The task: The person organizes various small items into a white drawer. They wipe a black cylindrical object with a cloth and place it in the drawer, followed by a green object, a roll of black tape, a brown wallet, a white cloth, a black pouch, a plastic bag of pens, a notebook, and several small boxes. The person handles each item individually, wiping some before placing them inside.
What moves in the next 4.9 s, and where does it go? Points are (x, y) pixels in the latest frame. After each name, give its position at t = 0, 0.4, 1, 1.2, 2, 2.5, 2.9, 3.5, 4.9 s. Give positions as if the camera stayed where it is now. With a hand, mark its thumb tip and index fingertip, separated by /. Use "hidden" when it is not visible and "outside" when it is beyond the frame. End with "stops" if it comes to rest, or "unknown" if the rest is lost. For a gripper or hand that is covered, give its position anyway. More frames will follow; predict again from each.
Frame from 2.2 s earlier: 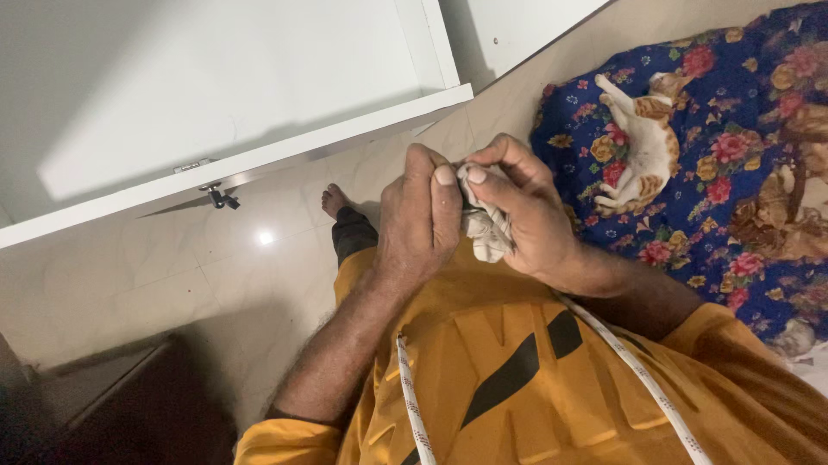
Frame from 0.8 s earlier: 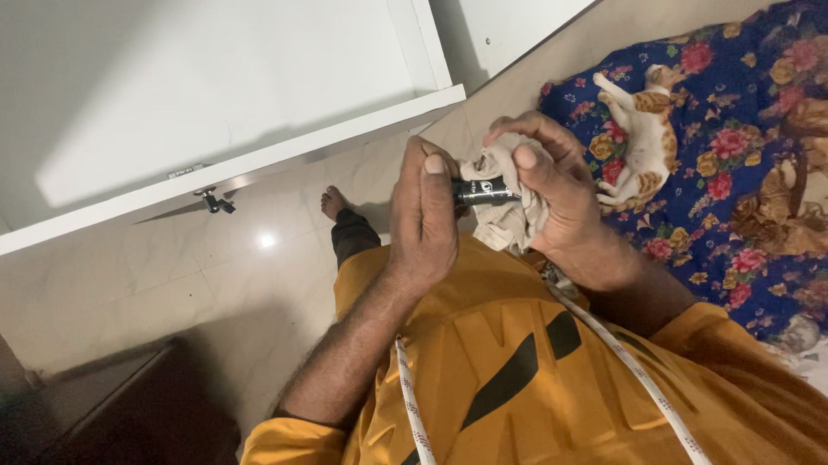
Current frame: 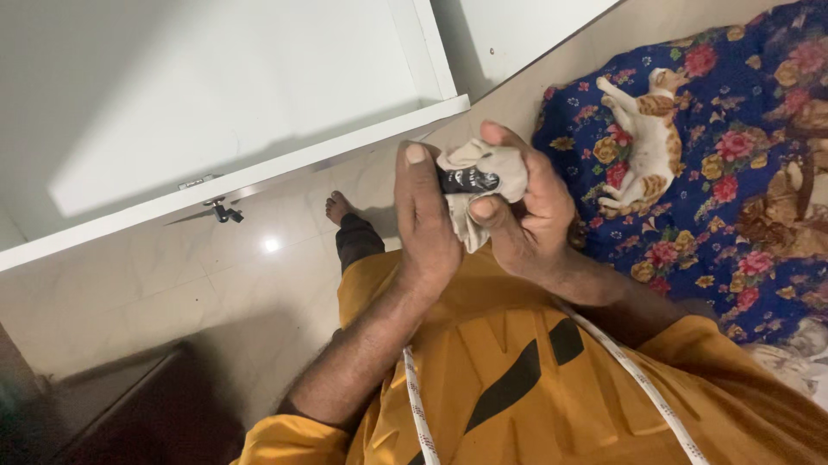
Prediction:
beige wiping cloth: (485, 183) (493, 176) (497, 133) (473, 155) (480, 188) (496, 185) (513, 216) (516, 220) (537, 168)
small black cylindrical bottle: (466, 182) (455, 154) (445, 150) (425, 137) (425, 145) (445, 151) (464, 174) (494, 187) outside
left hand: (413, 151)/(443, 173) (405, 149)/(436, 163) (410, 152)/(462, 165) (393, 142)/(445, 122) (399, 144)/(460, 128) (427, 162)/(482, 115) (483, 195)/(485, 164) (499, 196)/(501, 161) (334, 2)/outside
right hand: (479, 205)/(492, 131) (507, 141)/(486, 144) (491, 124)/(477, 123) (490, 201)/(487, 105) (492, 159)/(478, 127) (463, 203)/(474, 154) (502, 203)/(496, 199) (517, 190)/(503, 176) (533, 162)/(530, 156)

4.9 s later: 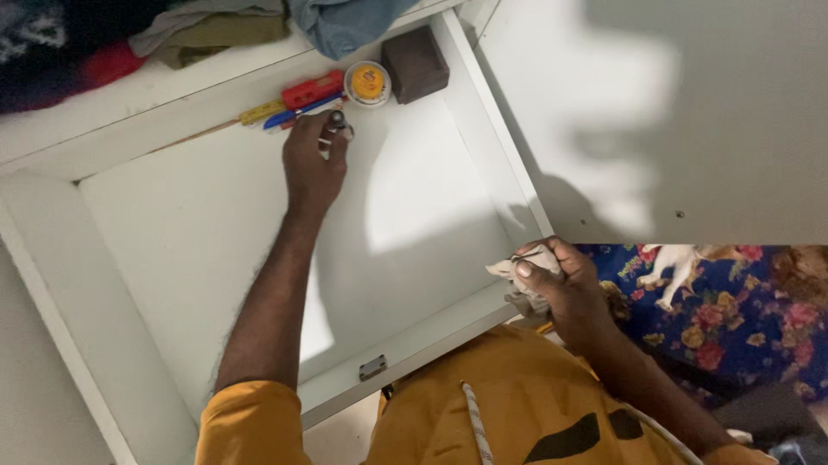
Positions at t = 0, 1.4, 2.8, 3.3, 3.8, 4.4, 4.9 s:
beige wiping cloth: (528, 274) (538, 271) (715, 337) (665, 320) (641, 312) (664, 302) (680, 249)
small black cylindrical bottle: (335, 125) (444, 100) stops
left hand: (346, 134)/(336, 115) (400, 136)/(388, 123) (732, 343)/(717, 309) (681, 317)/(664, 305) (655, 308)/(637, 293) (679, 296)/(661, 285) (679, 230)/(677, 213)
right hand: (524, 269)/(521, 262) (530, 265)/(526, 261) (721, 348)/(719, 328) outside outside outside (702, 264)/(713, 230)

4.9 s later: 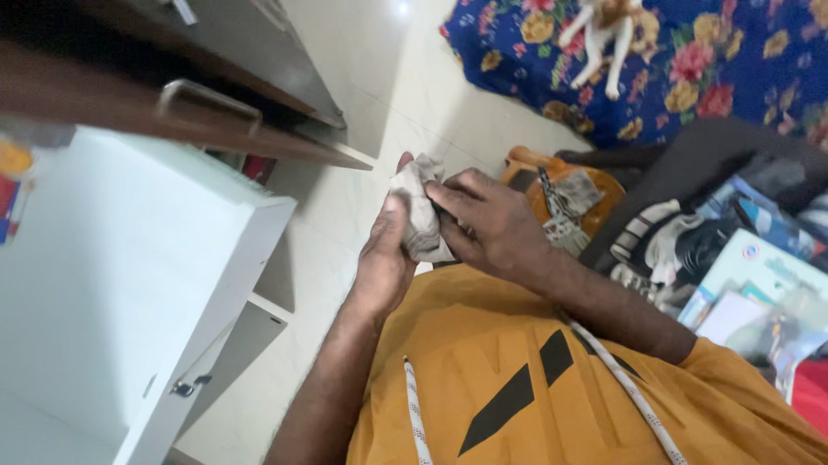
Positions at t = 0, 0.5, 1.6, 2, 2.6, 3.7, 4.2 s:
beige wiping cloth: (418, 209) (307, 285) (170, 372) (199, 356) (175, 388) (182, 384) (168, 406)
green marble: hidden hidden (188, 361) (181, 369) hidden (209, 355) (176, 372)
green marble: hidden hidden (190, 374) (157, 365) (185, 354) (200, 353) (178, 377)
left hand: (392, 198)/(413, 161) (316, 293)/(295, 255) (165, 362)/(211, 361) (155, 371)/(204, 326) (176, 376)/(160, 361) (175, 372)/(185, 368) (159, 388)/(171, 373)
right hand: (442, 219)/(426, 183) (349, 289)/(327, 258) (198, 373)/(148, 364) (165, 382)/(150, 354) (196, 346)/(191, 353) (210, 367)/(184, 346) (193, 389)/(163, 376)

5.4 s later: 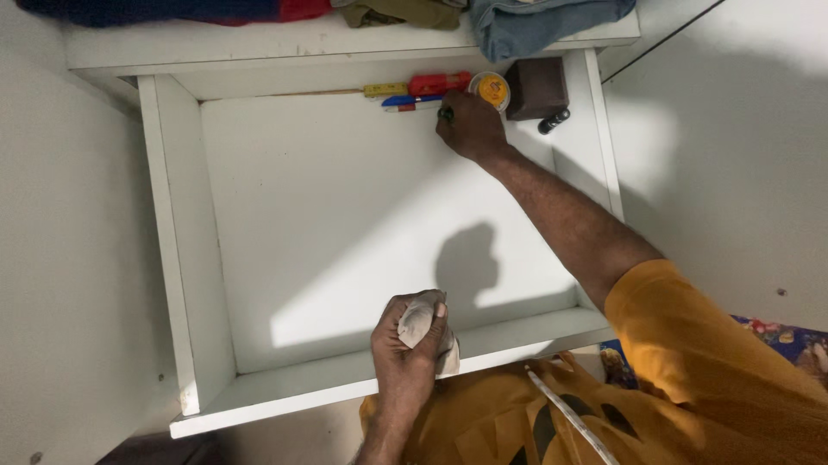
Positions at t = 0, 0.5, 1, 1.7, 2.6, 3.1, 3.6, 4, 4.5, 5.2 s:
beige wiping cloth: (424, 325) (417, 324) (420, 323) (463, 308) (459, 312) (480, 299) (549, 335) (661, 368) outside outside
green marble: hidden (454, 122) (458, 129) (471, 135) (486, 121) (517, 122) stops
left hand: (440, 310)/(440, 304) (432, 307)/(433, 301) (436, 306)/(436, 300) (482, 293)/(479, 288) (478, 300)/(474, 294) (487, 278)/(492, 272) (550, 327)/(556, 306) (653, 419)/(640, 365) outside/(715, 427) outside
right hand: (442, 120)/(449, 111) (452, 132)/(455, 110) (463, 141)/(463, 134) (466, 143)/(468, 119) (482, 132)/(484, 125) (507, 287)/(497, 235) (564, 357)/(564, 294) (655, 385)/(687, 354) outside/(727, 461) outside

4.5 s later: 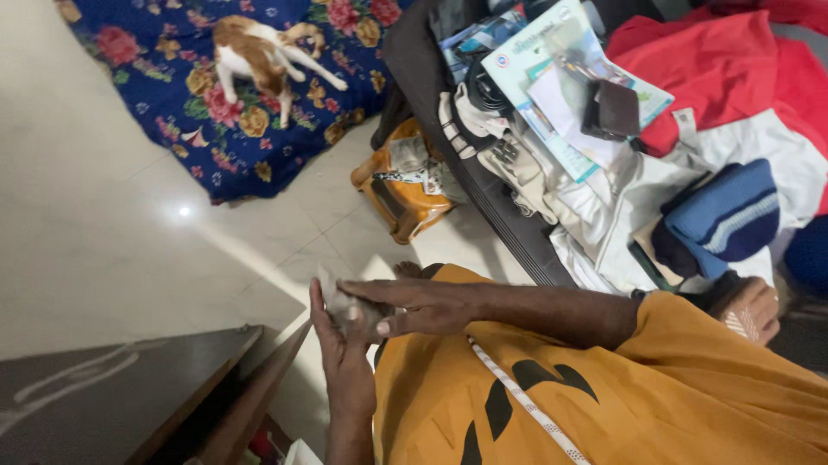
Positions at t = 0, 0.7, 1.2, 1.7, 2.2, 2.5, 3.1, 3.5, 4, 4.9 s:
beige wiping cloth: (349, 307) (400, 255) (405, 248) (404, 248) (404, 254) (401, 254) (350, 271) outside outside outside
coiled black belt: (488, 88) (488, 88) (488, 88) (483, 95) (478, 99) (474, 95) (361, 179) (281, 392) outside outside
left hand: (355, 312)/(321, 281) (400, 252)/(391, 235) (404, 245)/(397, 233) (403, 245)/(396, 233) (399, 248)/(393, 234) (394, 247)/(388, 234) (367, 280)/(307, 238) (271, 449)/(207, 425) outside outside
right hand: (381, 332)/(347, 284) (437, 216)/(445, 200) (482, 114)/(493, 96) (480, 120)/(488, 102) (487, 123)/(490, 101) (488, 124)/(489, 96) (411, 232)/(397, 200) (333, 439)/(272, 410) outside outside

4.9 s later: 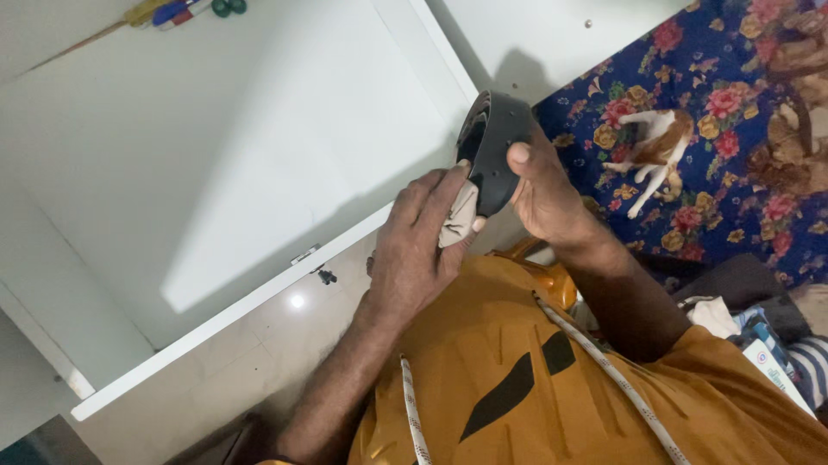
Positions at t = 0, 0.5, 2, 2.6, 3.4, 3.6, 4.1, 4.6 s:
beige wiping cloth: (457, 214) (384, 236) (115, 262) (100, 251) (154, 227) (236, 225) (446, 234) (556, 225)
coiled black belt: (494, 151) (392, 160) (171, 172) (194, 208) (104, 278) (104, 278) hidden hidden
left hand: (474, 227)/(464, 169) (397, 242)/(358, 187) (141, 240)/(81, 228) (124, 226)/(70, 218) (76, 229)/(148, 188) (149, 226)/(233, 189) (370, 235)/(402, 209) (596, 201)/(581, 213)
right hand: (520, 153)/(486, 123) (434, 121)/(383, 140) (173, 217)/(194, 146) (210, 193)/(217, 183) (209, 273)/(136, 225) (275, 244)/(222, 215) (431, 271)/(443, 198) (542, 261)/(570, 202)

